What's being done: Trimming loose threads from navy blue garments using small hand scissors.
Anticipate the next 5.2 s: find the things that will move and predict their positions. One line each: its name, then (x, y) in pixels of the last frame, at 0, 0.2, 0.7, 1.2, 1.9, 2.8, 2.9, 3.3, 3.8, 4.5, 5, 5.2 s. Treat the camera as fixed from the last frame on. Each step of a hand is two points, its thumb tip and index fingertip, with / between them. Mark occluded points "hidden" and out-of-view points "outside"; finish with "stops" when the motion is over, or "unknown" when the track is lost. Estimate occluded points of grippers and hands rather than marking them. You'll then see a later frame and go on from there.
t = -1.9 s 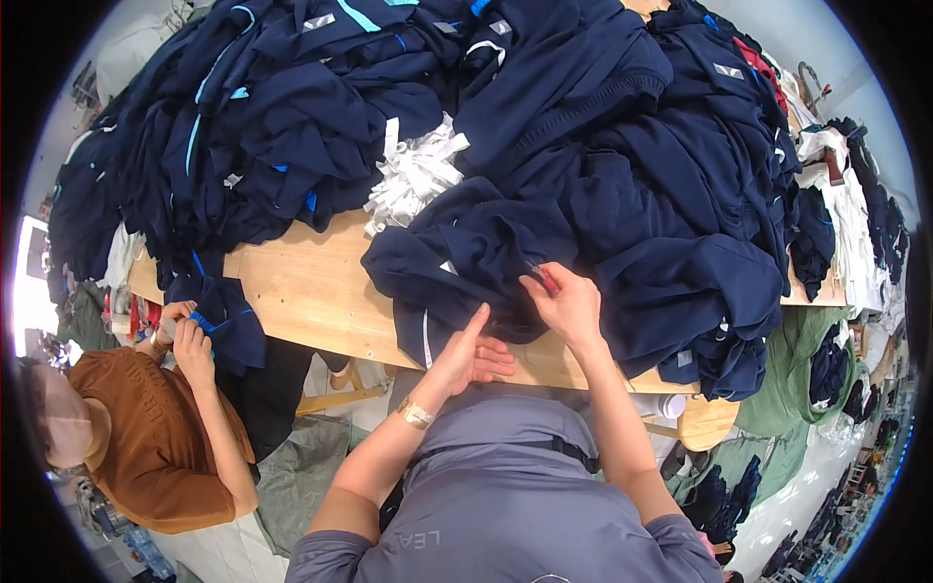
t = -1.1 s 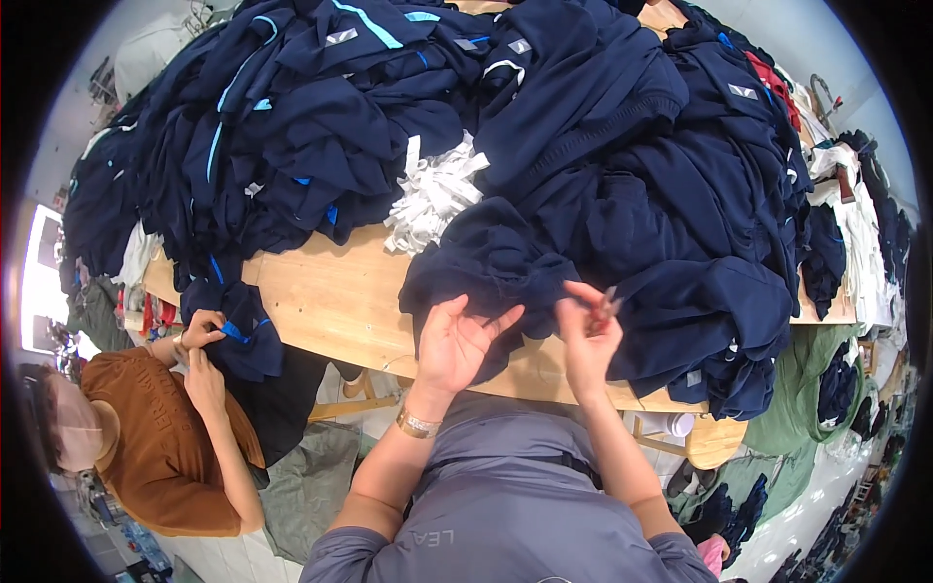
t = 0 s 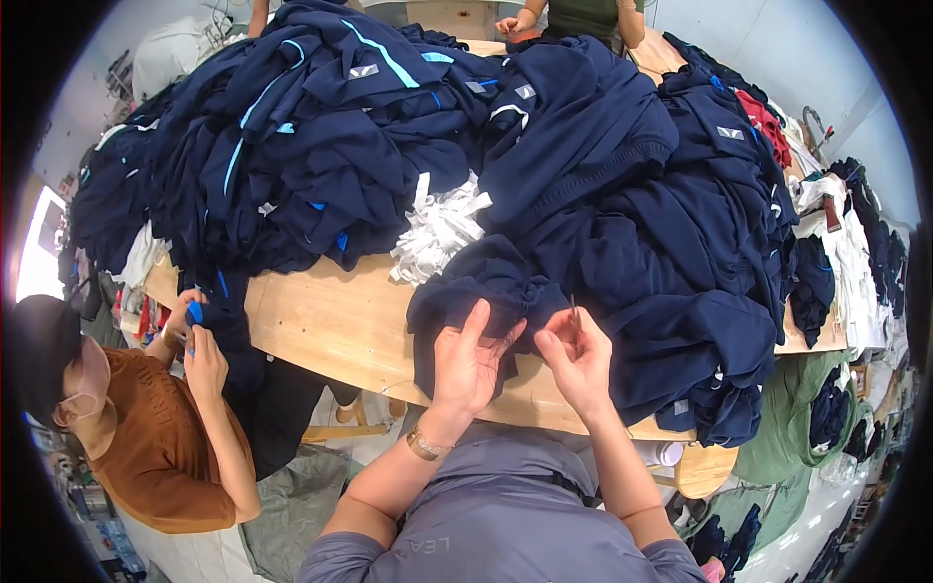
small red-handled thread snips: (574, 321) (550, 305) (633, 289) (597, 309) (529, 336) (523, 379) (519, 378) (522, 361) (519, 332) (507, 369) stops
left hand: (479, 307)/(499, 302) (486, 311)/(499, 295) (493, 322)/(496, 296) (494, 340)/(491, 304) (503, 369)/(499, 350) (500, 342)/(484, 344) (502, 342)/(484, 343) (495, 348)/(481, 354) (489, 342)/(482, 352) (491, 324)/(480, 340) stops
right hand: (531, 338)/(540, 335) (517, 309)/(524, 319) (601, 294)/(594, 305) (545, 318)/(540, 313) (512, 356)/(519, 359) (514, 389)/(543, 383) (509, 388)/(538, 382) (521, 365)/(532, 366) (501, 349)/(516, 355) (495, 378)/(526, 373) stops

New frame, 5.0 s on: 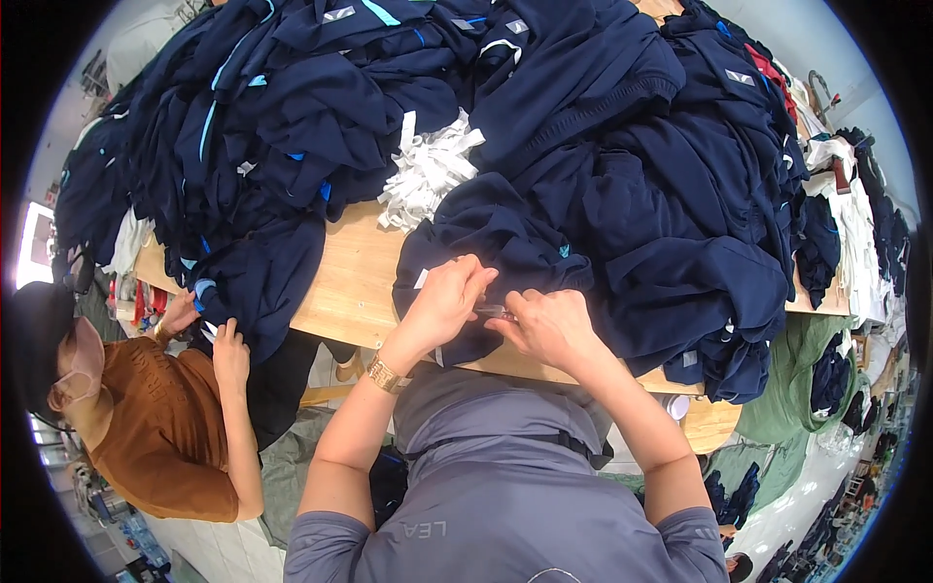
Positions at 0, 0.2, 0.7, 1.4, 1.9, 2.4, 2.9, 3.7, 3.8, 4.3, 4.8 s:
small red-handled thread snips: (500, 312) (504, 311) (575, 310) (549, 277) (589, 250) (604, 237) (536, 278) (553, 285) (546, 300) (529, 317) (539, 306)
left hand: (493, 271)/(477, 288) (492, 271)/(477, 288) (502, 361)/(485, 349) (485, 282)/(499, 278) (485, 291)/(495, 257) (488, 284)/(492, 238) (503, 292)/(506, 267) (503, 290)/(496, 288) (504, 294)/(496, 290) (506, 297)/(496, 292) (492, 280)/(483, 278)
right hand: (494, 325)/(523, 315) (496, 323)/(525, 314) (547, 325)/(550, 307) (512, 290)/(524, 276) (552, 253)/(545, 263) (569, 241)/(558, 248) (510, 287)/(521, 272) (550, 295)/(571, 303) (541, 309)/(567, 311) (518, 326)/(547, 327) (520, 321)/(546, 306)

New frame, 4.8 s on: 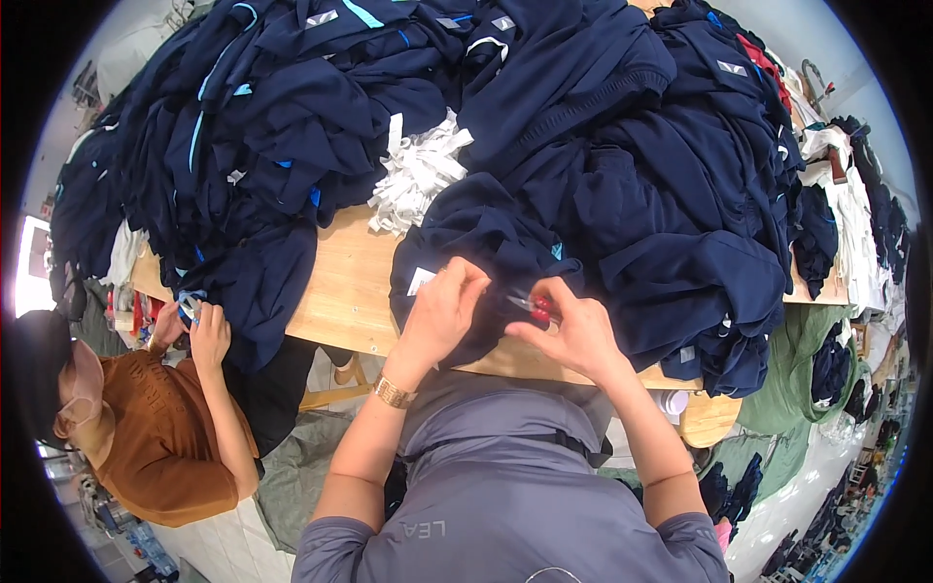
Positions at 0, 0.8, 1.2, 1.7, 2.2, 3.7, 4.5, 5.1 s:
small red-handled thread snips: (535, 308) (608, 243) (621, 251) (596, 266) (610, 272) (547, 285) (556, 280) (538, 354)
left hand: (487, 282)/(477, 280) (451, 261)/(454, 253) (497, 302)/(507, 314) (474, 265)/(480, 281) (480, 266)/(506, 261) (471, 260)/(509, 255) (481, 263)/(504, 248) (489, 257)/(510, 257)
right hand: (515, 323)/(541, 307) (594, 247)/(588, 269) (608, 257)/(595, 278) (580, 267)/(577, 286) (579, 270)/(583, 279) (534, 299)/(567, 294) (539, 297)/(570, 288) (508, 352)/(524, 338)

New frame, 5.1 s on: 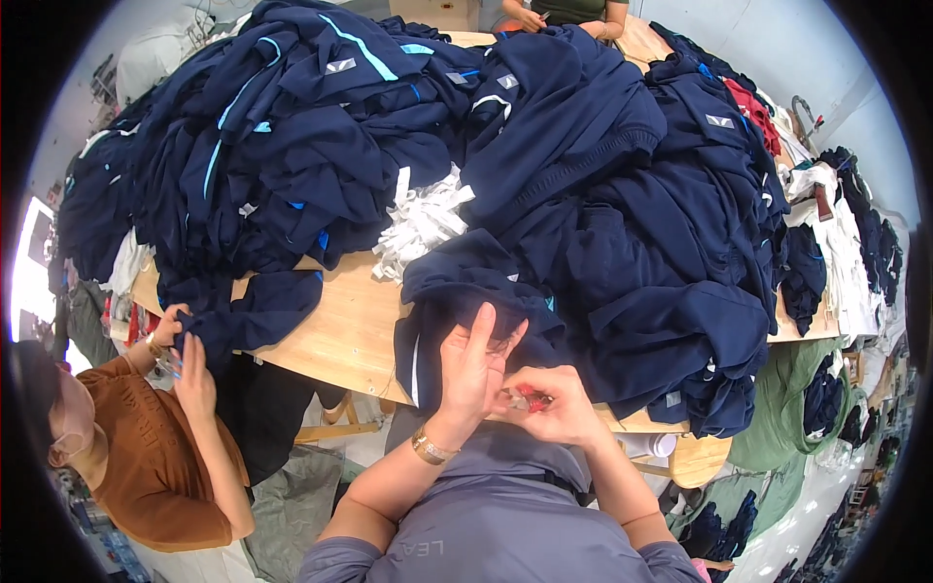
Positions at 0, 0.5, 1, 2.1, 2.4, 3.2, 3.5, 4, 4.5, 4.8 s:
small red-handled thread snips: (528, 399) (535, 337) (536, 329) (547, 316) (539, 334) (549, 319) (549, 341) (535, 329) (532, 329) (551, 313)
left hand: (484, 309)/(503, 310) (479, 313)/(503, 314) (483, 316)/(506, 316) (478, 314)/(501, 311) (480, 313)/(493, 309) (474, 326)/(499, 328) (471, 309)/(494, 320) (474, 309)/(498, 311) (475, 317)/(499, 317) (478, 310)/(498, 315)
right hand: (500, 397)/(514, 384) (519, 348)/(551, 341) (519, 342)/(551, 336) (530, 329)/(550, 335) (522, 343)/(549, 337) (506, 333)/(538, 337) (514, 357)/(527, 369) (519, 336)/(546, 336) (512, 340)/(546, 340) (538, 326)/(554, 334)

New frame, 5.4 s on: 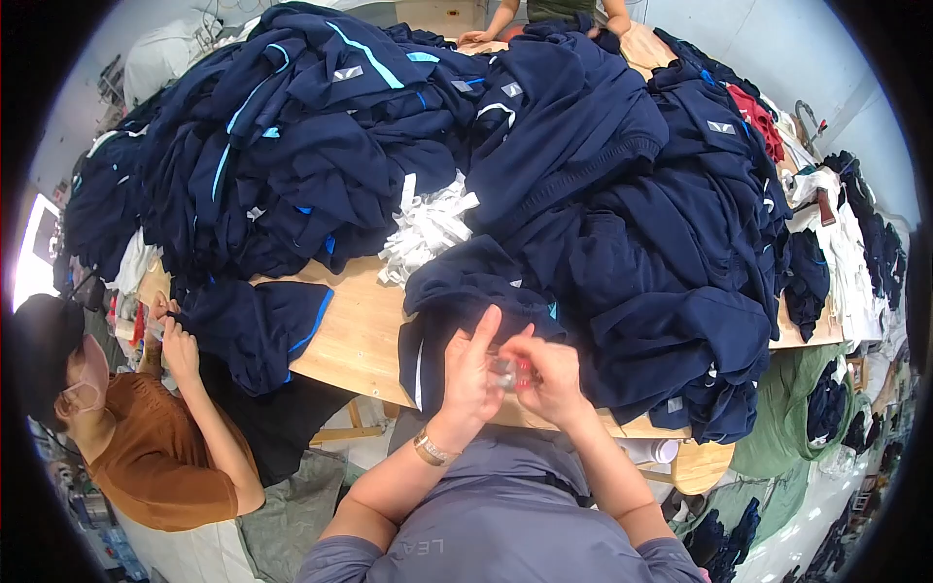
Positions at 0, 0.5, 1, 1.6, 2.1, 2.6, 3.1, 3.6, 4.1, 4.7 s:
small red-handled thread snips: (515, 373) (537, 334) (555, 316) (544, 380) (538, 337) (545, 331) (579, 323) (543, 340) (536, 343) (528, 330)
left hand: (491, 312)/(495, 325) (482, 313)/(496, 306) (477, 314)/(498, 304) (484, 310)/(492, 319) (485, 317)/(500, 316) (489, 320)/(501, 320) (495, 319)/(503, 323) (492, 318)/(498, 321) (493, 330)/(502, 326) (503, 332)/(516, 339)
right hand: (514, 367)/(509, 351) (524, 341)/(548, 339) (534, 332)/(557, 333) (518, 383)/(530, 379) (520, 350)/(549, 345) (530, 342)/(553, 336) (548, 346)/(540, 358) (527, 353)/(554, 345) (523, 355)/(553, 347) (518, 329)/(531, 329)

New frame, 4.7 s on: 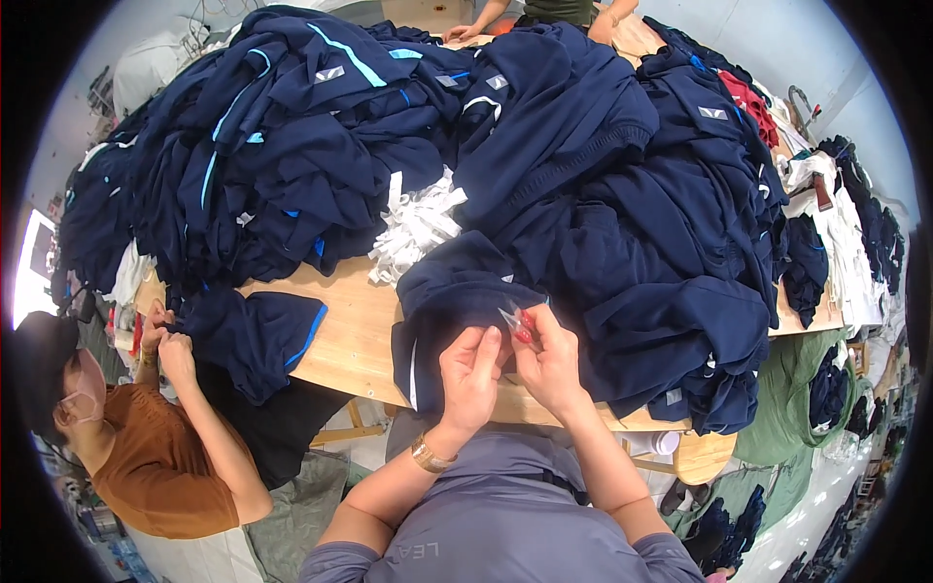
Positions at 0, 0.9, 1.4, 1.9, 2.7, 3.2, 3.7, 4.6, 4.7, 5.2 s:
small red-handled thread snips: (519, 326) (543, 309) (552, 302) (531, 330) (547, 328) (537, 332) (532, 325) (528, 333) stops
left hand: (493, 330)/(507, 336) (491, 326)/(500, 312) (483, 316)/(495, 307) (483, 318)/(496, 312) (487, 321)/(501, 313) (479, 317)/(492, 312) (486, 323)/(498, 318) (480, 312)/(491, 311) (480, 313)/(491, 312) (482, 316)/(488, 318)
right hand: (509, 326)/(522, 326) (524, 320)/(526, 320) (549, 318)/(545, 325) (522, 342)/(545, 332) (528, 342)/(544, 330) (522, 345)/(545, 330) (520, 336)/(543, 328) (515, 343)/(532, 339) (511, 346)/(531, 340) (506, 349)/(533, 339)

